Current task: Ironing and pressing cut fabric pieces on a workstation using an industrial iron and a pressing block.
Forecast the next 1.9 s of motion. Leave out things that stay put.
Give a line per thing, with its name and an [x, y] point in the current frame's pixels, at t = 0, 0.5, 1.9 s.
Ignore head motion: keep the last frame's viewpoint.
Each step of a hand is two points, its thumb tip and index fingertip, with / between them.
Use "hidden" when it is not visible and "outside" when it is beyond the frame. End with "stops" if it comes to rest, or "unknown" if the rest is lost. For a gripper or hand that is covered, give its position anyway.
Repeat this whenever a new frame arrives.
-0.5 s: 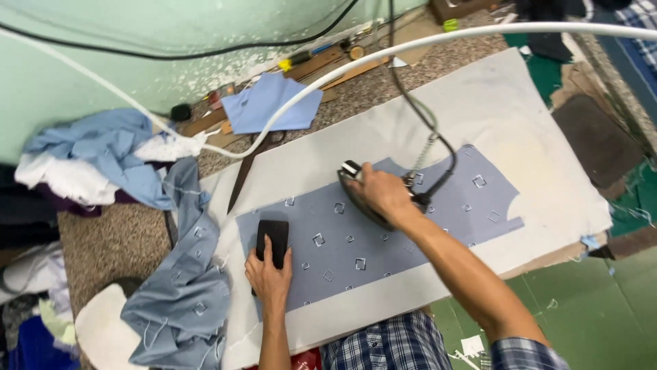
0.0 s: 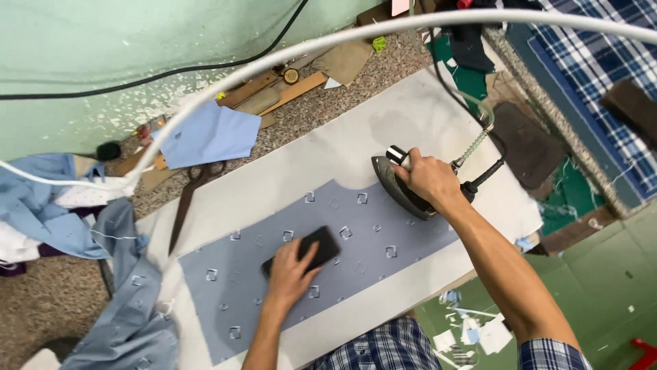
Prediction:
industrial steam iron: [406, 187] [409, 129] [322, 172]
dark rectangular pressing block: [303, 253] [397, 180] [321, 148]
left hand: [319, 268]/[317, 242] [407, 196]/[406, 173] [239, 324]/[210, 325]
right hand: [393, 167]/[415, 166] [399, 123]/[418, 110] [208, 183]/[188, 182]

